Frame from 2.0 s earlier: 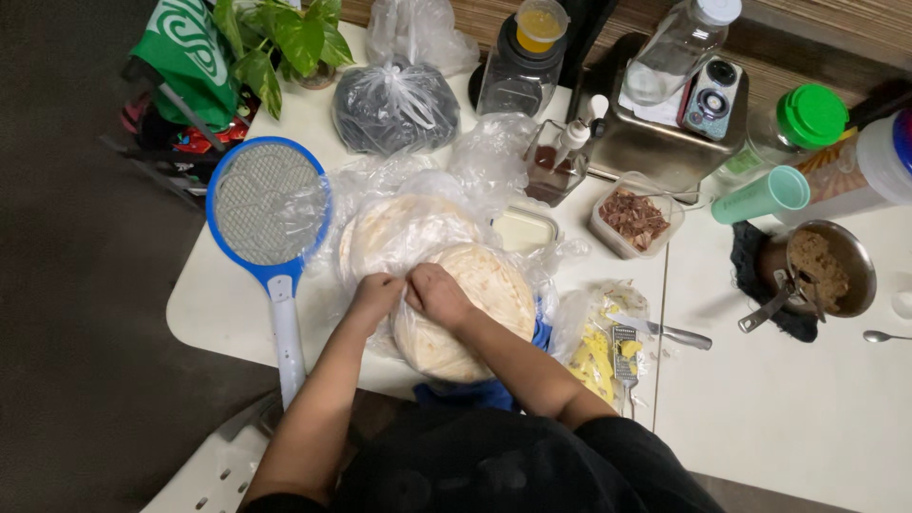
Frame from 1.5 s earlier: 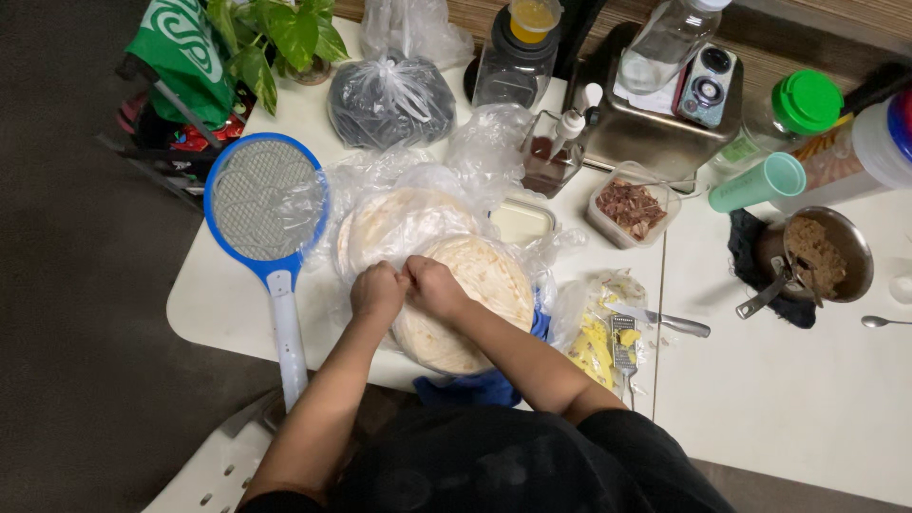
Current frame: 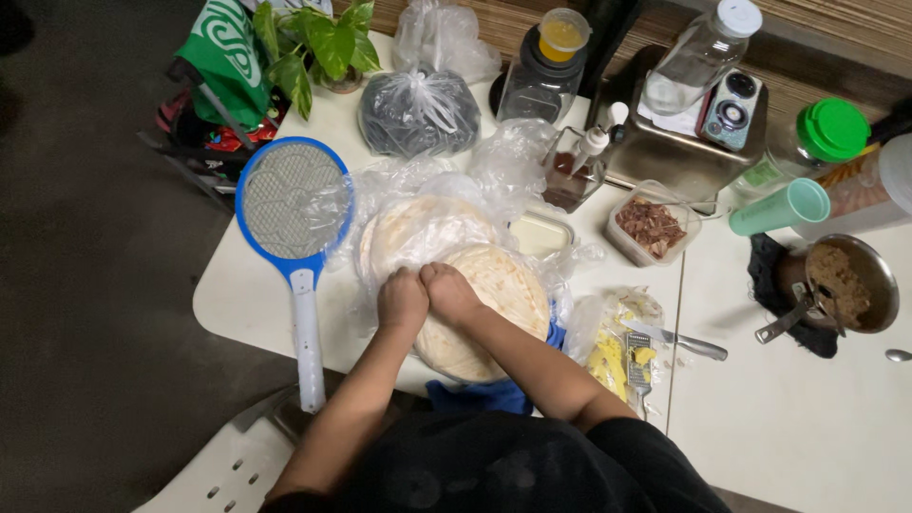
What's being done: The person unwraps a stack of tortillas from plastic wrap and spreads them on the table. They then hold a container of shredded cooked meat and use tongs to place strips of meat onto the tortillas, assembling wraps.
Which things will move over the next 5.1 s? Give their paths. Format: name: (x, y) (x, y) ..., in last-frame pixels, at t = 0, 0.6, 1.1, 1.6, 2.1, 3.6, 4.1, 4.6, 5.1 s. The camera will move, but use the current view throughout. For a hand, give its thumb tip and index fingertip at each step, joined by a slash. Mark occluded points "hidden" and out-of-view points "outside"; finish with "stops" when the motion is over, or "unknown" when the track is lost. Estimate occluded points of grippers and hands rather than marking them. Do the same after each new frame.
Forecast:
left hand: (418, 269)/(413, 275) (415, 268)/(411, 274) (417, 264)/(412, 269) (407, 271)/(392, 270) (401, 266)/(394, 268) (408, 275)/(400, 279) (411, 272)/(402, 277) (423, 275)/(413, 281) (423, 264)/(417, 266)
right hand: (420, 282)/(420, 277) (412, 281)/(416, 275) (420, 275)/(419, 267) (401, 276)/(407, 275) (399, 282)/(403, 274) (403, 286)/(407, 277) (421, 288)/(418, 282) (430, 277)/(428, 271) (431, 273)/(434, 270)

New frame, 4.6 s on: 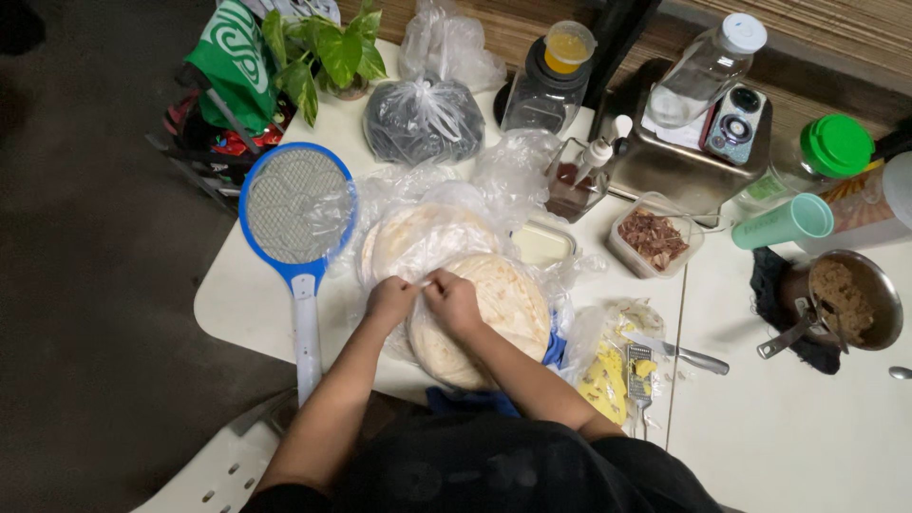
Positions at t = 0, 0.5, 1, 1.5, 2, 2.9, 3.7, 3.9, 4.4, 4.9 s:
stack of tortillas in clear plastic bag: (479, 321) (475, 322) (484, 323) (474, 287) (449, 270) (479, 251) (455, 267) (451, 267) (472, 272) (466, 271)
left hand: (423, 282)/(412, 287) (422, 270)/(416, 272) (455, 305)/(430, 295) (425, 291)/(425, 274) (473, 317)/(483, 320) (519, 325)/(520, 298) (476, 330)/(475, 323) (486, 340)/(473, 338) (493, 323)/(494, 304) (472, 297)/(476, 289)
right hand: (429, 283)/(427, 277) (430, 279)/(433, 276) (456, 284)/(459, 265) (576, 329)/(581, 317) (477, 288)/(480, 300) (532, 314)/(525, 306) (512, 314)/(515, 307) (488, 328)/(492, 319) (533, 326)/(537, 318) (533, 317)/(540, 316)

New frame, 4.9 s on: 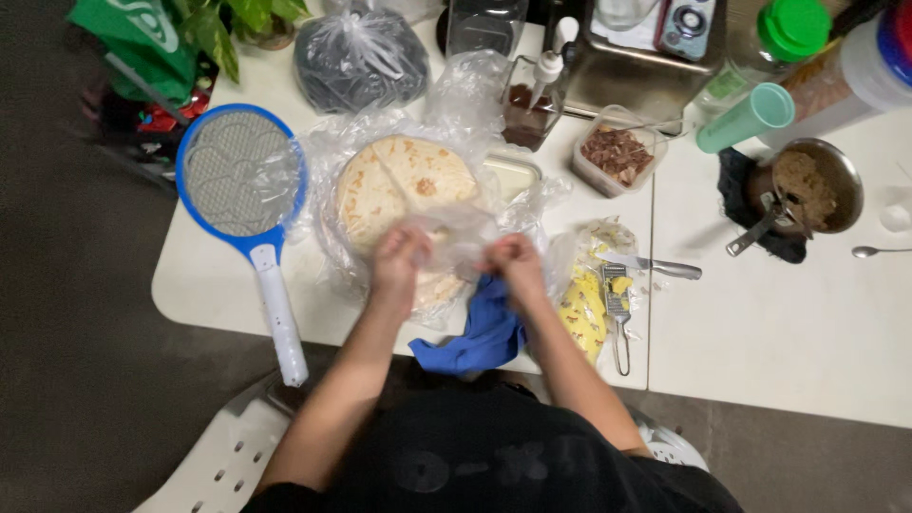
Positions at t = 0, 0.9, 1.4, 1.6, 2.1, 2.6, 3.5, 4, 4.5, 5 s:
stack of tortillas in clear plastic bag: (406, 205) (408, 170) (419, 171) (422, 176) (423, 185) (422, 192) (433, 201) (420, 198) (421, 205) (429, 214)
left hand: (417, 232)/(420, 224) (446, 219)/(448, 198) (441, 224)/(442, 220) (441, 213)/(440, 189) (453, 247)/(447, 204) (455, 232)/(458, 218) (434, 259)/(433, 262) (441, 252)/(436, 245) (449, 268)/(448, 212) (453, 269)/(447, 235)
right hand: (487, 246)/(494, 243) (460, 200)/(466, 198) (482, 197)/(476, 193) (485, 201)/(480, 196) (486, 206)/(482, 204) (487, 213)/(484, 212) (489, 234)/(488, 234) (477, 222)/(471, 212) (481, 217)/(479, 215) (475, 214)/(471, 213)

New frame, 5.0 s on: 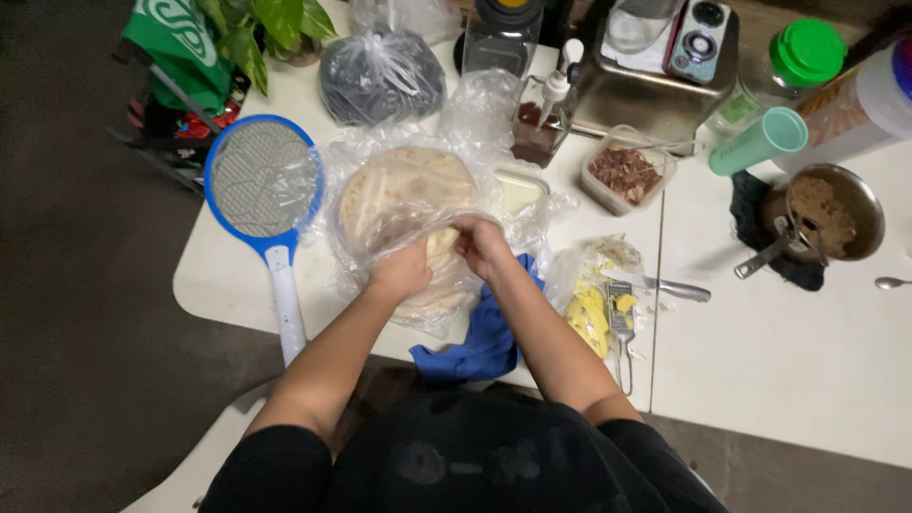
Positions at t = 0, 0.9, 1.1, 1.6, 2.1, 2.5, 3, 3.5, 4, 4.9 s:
stack of tortillas in clear plastic bag: (408, 211) (385, 176) (383, 178) (355, 187) (349, 196) (341, 198) (325, 199) (293, 202) (290, 219) (325, 206)
single round tortilla: hidden hidden hidden hidden (409, 206) (407, 208) (399, 205) (386, 200) (343, 225) (889, 471)
left hand: (430, 265)/(426, 233) (388, 175)/(375, 159) (385, 179)/(376, 167) (353, 190)/(344, 163) (356, 227)/(352, 188) (392, 238)/(364, 211) (337, 214)/(343, 205) (306, 213)/(310, 212) (304, 210)/(308, 204) (330, 211)/(307, 198)
right hand: (450, 212)/(447, 211) (400, 209)/(397, 173) (401, 209)/(398, 176) (384, 207)/(391, 168) (409, 198)/(424, 182) (383, 190)/(398, 191) (397, 201)/(403, 200) (387, 185)/(398, 183) (321, 249)/(327, 236) outside

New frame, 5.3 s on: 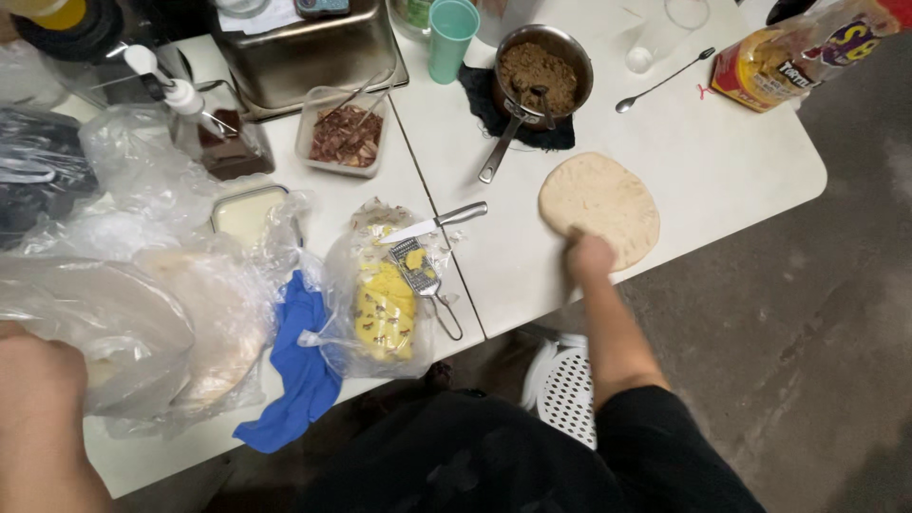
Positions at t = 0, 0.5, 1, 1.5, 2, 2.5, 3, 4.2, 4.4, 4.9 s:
stack of tortillas in clear plastic bag: (83, 339) (48, 349) (18, 358) outside outside outside outside (57, 339) (62, 354) (83, 345)
single round tortilla: (598, 211) (588, 234) stops
single round tortilla: hidden hidden hidden hidden (80, 306) (83, 296) (72, 302) (529, 154) (626, 160) (571, 213)
clear plastic sheet: hidden hidden hidden hidden hidden hidden hidden (305, 343) (430, 277) (517, 300)
left hand: (49, 345)/(37, 337) (52, 353)/(17, 348) (61, 366)/(53, 327) outside outside outside outside (53, 332)/(25, 286) (62, 330)/(30, 314) (86, 310)/(62, 325)
right hand: (578, 235)/(572, 223) (486, 241)/(505, 229) (4, 343)/outside (6, 334)/(26, 310) (25, 348)/(27, 317) (49, 288)/(60, 279) (14, 346)/(11, 324) (565, 196)/(579, 201) (669, 194)/(679, 205) (543, 235)/(545, 218)

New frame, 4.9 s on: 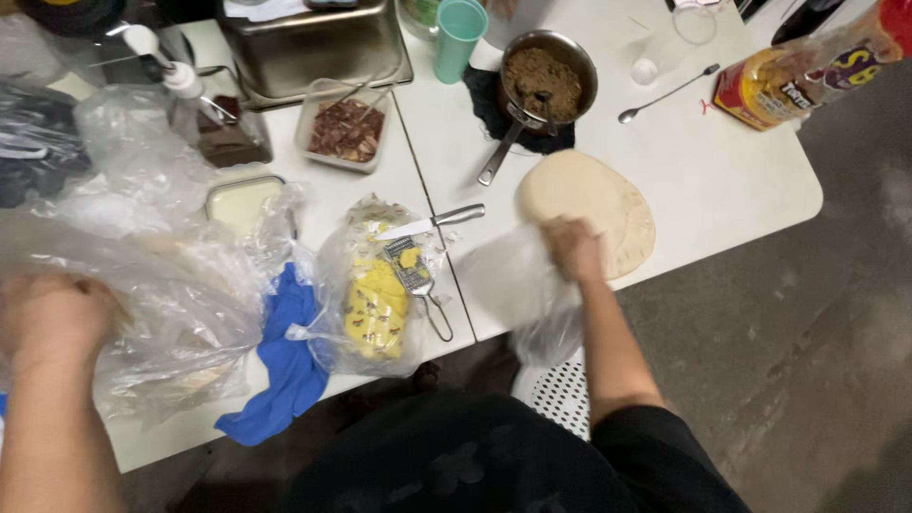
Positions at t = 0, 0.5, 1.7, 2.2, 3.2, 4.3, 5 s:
stack of tortillas in clear plastic bag: (93, 306) (97, 293) outside (75, 311) (70, 308) (163, 294) (163, 294)
single round tortilla: (580, 208) (562, 213) stops
clear plastic sheet: (524, 289) (495, 350) hidden hidden hidden hidden hidden
left hand: (98, 271)/(72, 285) (110, 264)/(86, 268) outside (87, 343)/(69, 297) (171, 373)/(170, 380) (446, 307)/(453, 287) (544, 271)/(541, 243)
right hand: (554, 226)/(556, 210) (494, 341)/(497, 331) (47, 347)/outside (92, 285)/(91, 305) (413, 294)/(397, 297) (657, 306)/(626, 298) (651, 213)/(659, 208)

